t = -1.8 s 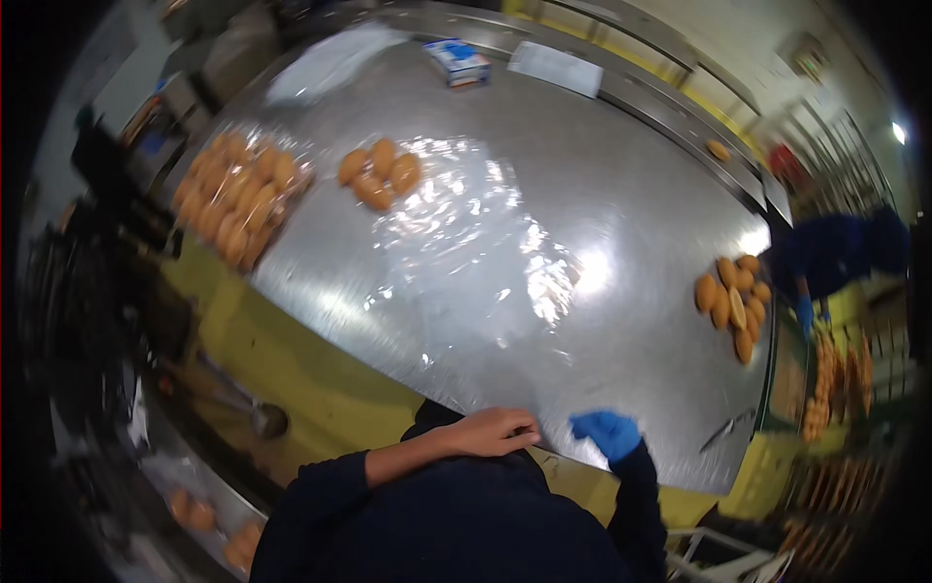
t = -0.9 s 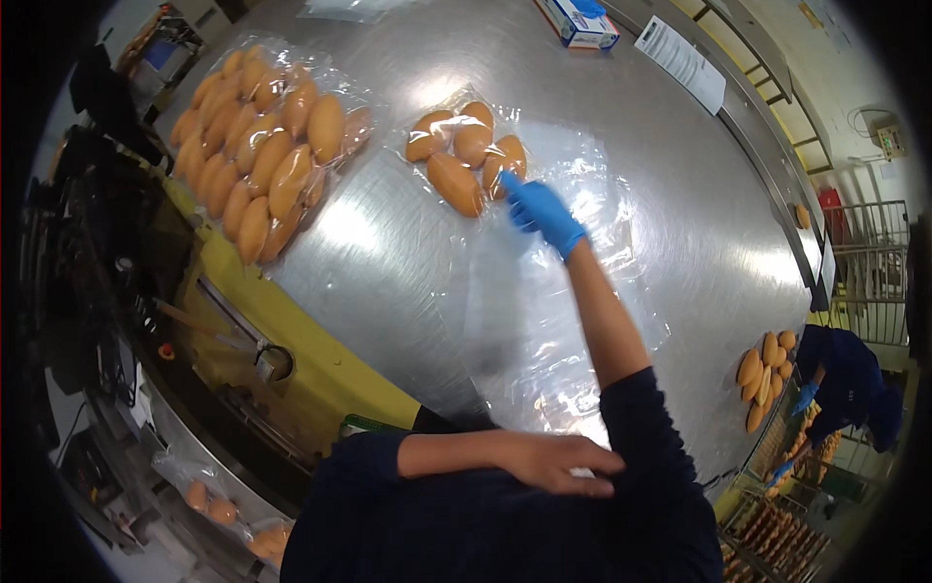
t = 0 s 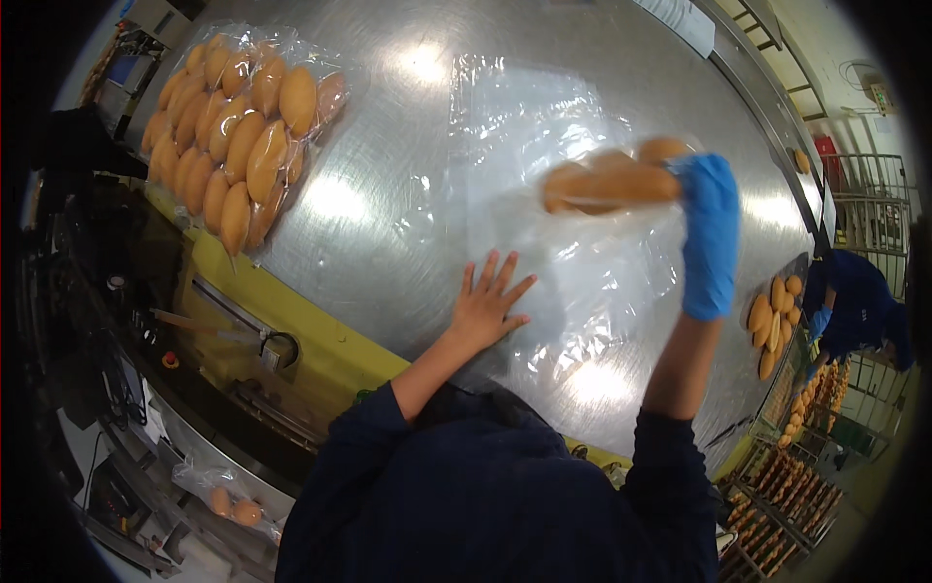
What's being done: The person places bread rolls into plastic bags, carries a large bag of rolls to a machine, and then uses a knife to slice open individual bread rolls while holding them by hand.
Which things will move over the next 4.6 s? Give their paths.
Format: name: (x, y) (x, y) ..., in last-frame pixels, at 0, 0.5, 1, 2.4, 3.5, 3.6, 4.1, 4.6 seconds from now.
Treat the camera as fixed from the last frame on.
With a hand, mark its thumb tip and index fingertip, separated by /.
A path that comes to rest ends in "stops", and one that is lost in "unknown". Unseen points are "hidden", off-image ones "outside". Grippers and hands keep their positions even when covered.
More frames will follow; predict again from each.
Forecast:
clear plastic bag of bread rolls: (615, 181) (604, 331) (591, 340) (650, 337) stops
right hand: (689, 175)/(678, 171) (550, 375)/(546, 369) (618, 372)/(614, 374) (683, 397)/(697, 389) (624, 505)/(625, 503) (631, 508)/(632, 505) (656, 499)/(652, 500) (643, 455)/(638, 453)

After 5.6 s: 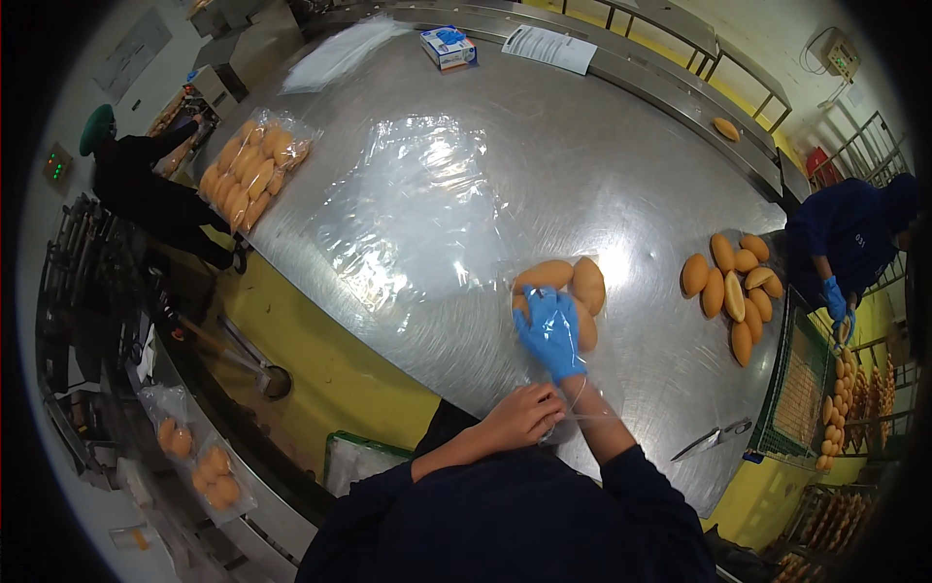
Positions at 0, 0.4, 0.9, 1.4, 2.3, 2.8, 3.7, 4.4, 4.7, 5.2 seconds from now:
clear plastic bag of bread rolls: (561, 318) (555, 328) (569, 340) (560, 327) (545, 309) (555, 293) (562, 286) (536, 293) stops
pair of bread rolls: (703, 283) (703, 283) (703, 283) (703, 283) (703, 275) (669, 386) (541, 300) (548, 309) stops
pair of bread rolls: hidden hidden hidden hidden hidden hidden (754, 320) (641, 242) (630, 258) (652, 333)
oval bread roll: hidden hidden hidden hidden hidden hidden (740, 257) (653, 221) (646, 216) (646, 216)
left hand: (559, 417)/(556, 413) (561, 433)/(559, 429) (561, 435)/(560, 429) (555, 434)/(550, 431) (564, 399)/(566, 386) (585, 398)/(582, 390) (578, 398)/(572, 391) (550, 393)/(539, 390) stops
right hand: (521, 311)/(530, 290) (521, 323)/(525, 302) (538, 348)/(549, 340) (539, 330)/(550, 314) (678, 270)/(708, 276) (658, 399)/(675, 378) (517, 323)/(543, 298) (609, 233)/(629, 242) (604, 252)/(617, 236) (616, 322)/(645, 320)

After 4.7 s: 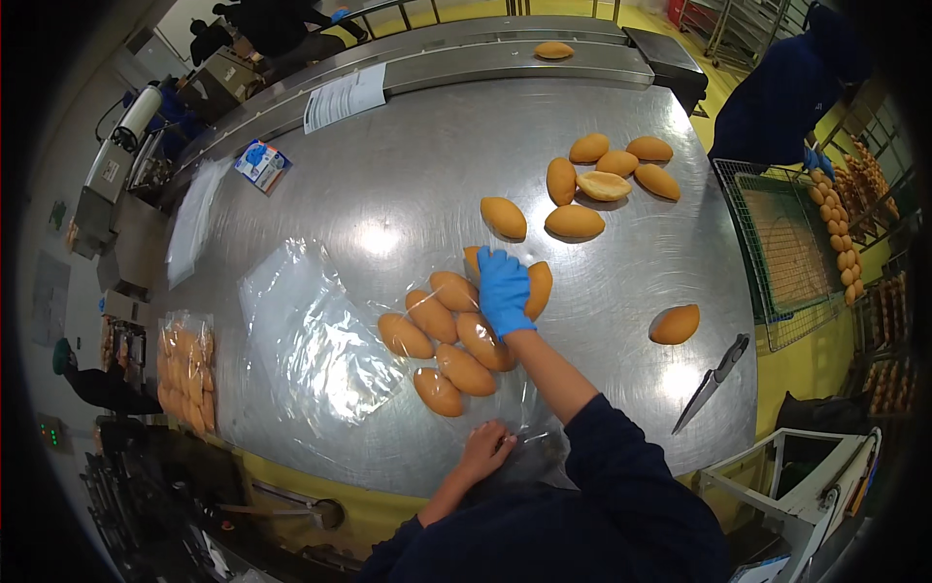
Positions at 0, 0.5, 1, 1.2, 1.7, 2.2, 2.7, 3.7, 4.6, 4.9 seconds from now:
clear plastic bag of bread rolls: (451, 350) (456, 348) (453, 356) (451, 361) (454, 363) (483, 360) (520, 410) (197, 420) (155, 371) (155, 371)
pair of bread rolls: (507, 278) (575, 337) (627, 331) (589, 397) (485, 405) (532, 407) hidden hidden hidden hidden
left hand: (514, 439)/(504, 440) (514, 437)/(504, 437) (517, 443)/(508, 444) (513, 443)/(507, 441) (519, 445)/(517, 437) (522, 458)/(528, 445) (455, 412)/(453, 402) (211, 482)/(215, 483) (251, 474)/(256, 477) (263, 473)/(275, 464)
right hand: (488, 277)/(492, 253) (536, 343)/(567, 319) (601, 347)/(635, 335) (584, 425)/(597, 388) (496, 428)/(494, 392) (554, 438)/(543, 437) (551, 368)/(547, 372) (179, 349)/(182, 353) (158, 316)/(161, 314) (207, 410)/(212, 415)

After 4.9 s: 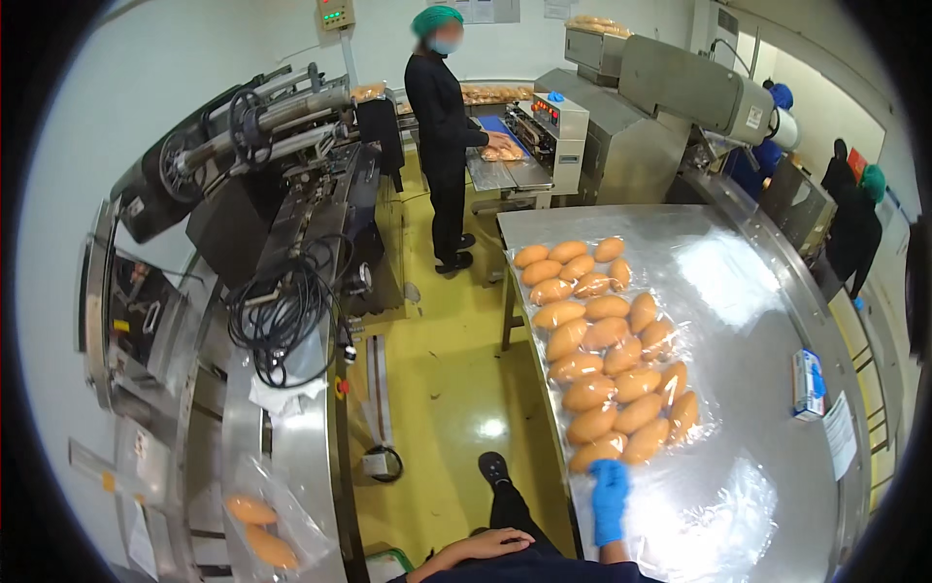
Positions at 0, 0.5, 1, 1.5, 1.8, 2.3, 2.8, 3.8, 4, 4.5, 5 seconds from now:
clear plastic bag: hidden hidden hidden hidden outside (658, 557) (655, 515) outside outside outside outside
left hand: (523, 546)/(529, 542) (473, 577)/(469, 566) outside outside outside (646, 498)/(644, 498) (674, 425)/(676, 433) outside outside outside outside
right hand: (603, 464)/(595, 468) (514, 558)/(517, 561) outside outside outside unknown

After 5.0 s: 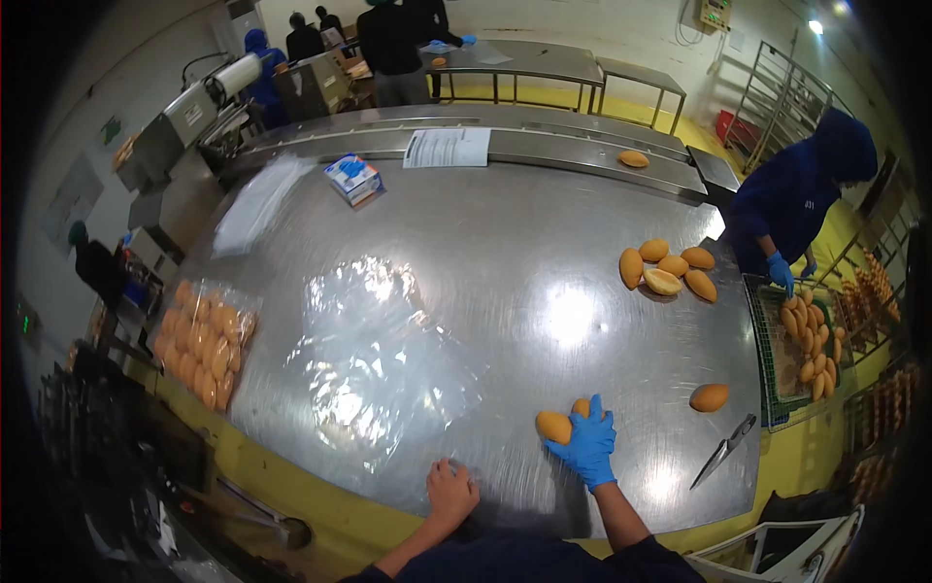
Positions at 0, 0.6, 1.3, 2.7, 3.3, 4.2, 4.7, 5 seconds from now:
clear plastic bag: (434, 430) (406, 424) (440, 433) (566, 440) (550, 441) (573, 445) (570, 439) (559, 434)
oval bread roll: (553, 427) (442, 478) (423, 434) (554, 407) stops
oval bread roll: (582, 411) (450, 459) (447, 413) (585, 399) stops
oval bread roll: (709, 396) (709, 396) (709, 396) (695, 391) (679, 283) (570, 473) (527, 412) (518, 413)
oval bread roll: (700, 286) (700, 286) (700, 286) (700, 286) (697, 280) (598, 466) (588, 436) (579, 435)
left hand: (469, 482)/(462, 474) (428, 456)/(423, 454) (483, 474)/(475, 471) (567, 482)/(562, 482) (532, 472)/(528, 474) (630, 508)/(626, 503) (603, 530)/(600, 523) (581, 510)/(576, 511)
right hand: (552, 439)/(577, 408) (448, 486)/(451, 456) (438, 446)/(442, 421) (697, 405)/(698, 378) (680, 297)/(686, 283) (576, 484)/(585, 463) (544, 469)/(541, 443) (628, 503)/(623, 497)

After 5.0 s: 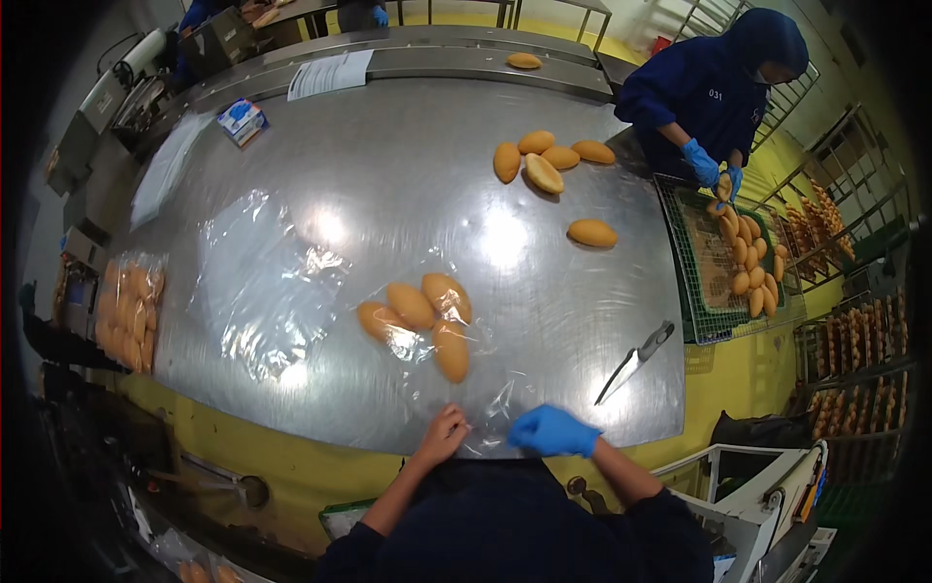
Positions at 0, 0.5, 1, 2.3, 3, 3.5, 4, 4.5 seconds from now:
clear plastic bag: (434, 343) (424, 347) (425, 350) (414, 358) (418, 338) (408, 357) (409, 353) (418, 333)
sliced bread roll: (543, 173) (543, 172) (592, 245) (434, 389) (400, 371) stops
oval bread roll: (591, 233) (591, 233) (597, 222) (453, 389) (425, 348) stops
pair of bread rolls: (520, 153) (520, 153) (520, 153) (520, 153) (520, 153) (520, 165) (521, 161) (560, 378)
right hand: (521, 420)/(516, 413) (538, 192)/(549, 169) (596, 245)/(595, 210) (455, 402)/(445, 381) (467, 429)/(463, 400) (518, 147)/(538, 136) (498, 168)/(527, 168) (540, 392)/(570, 370)

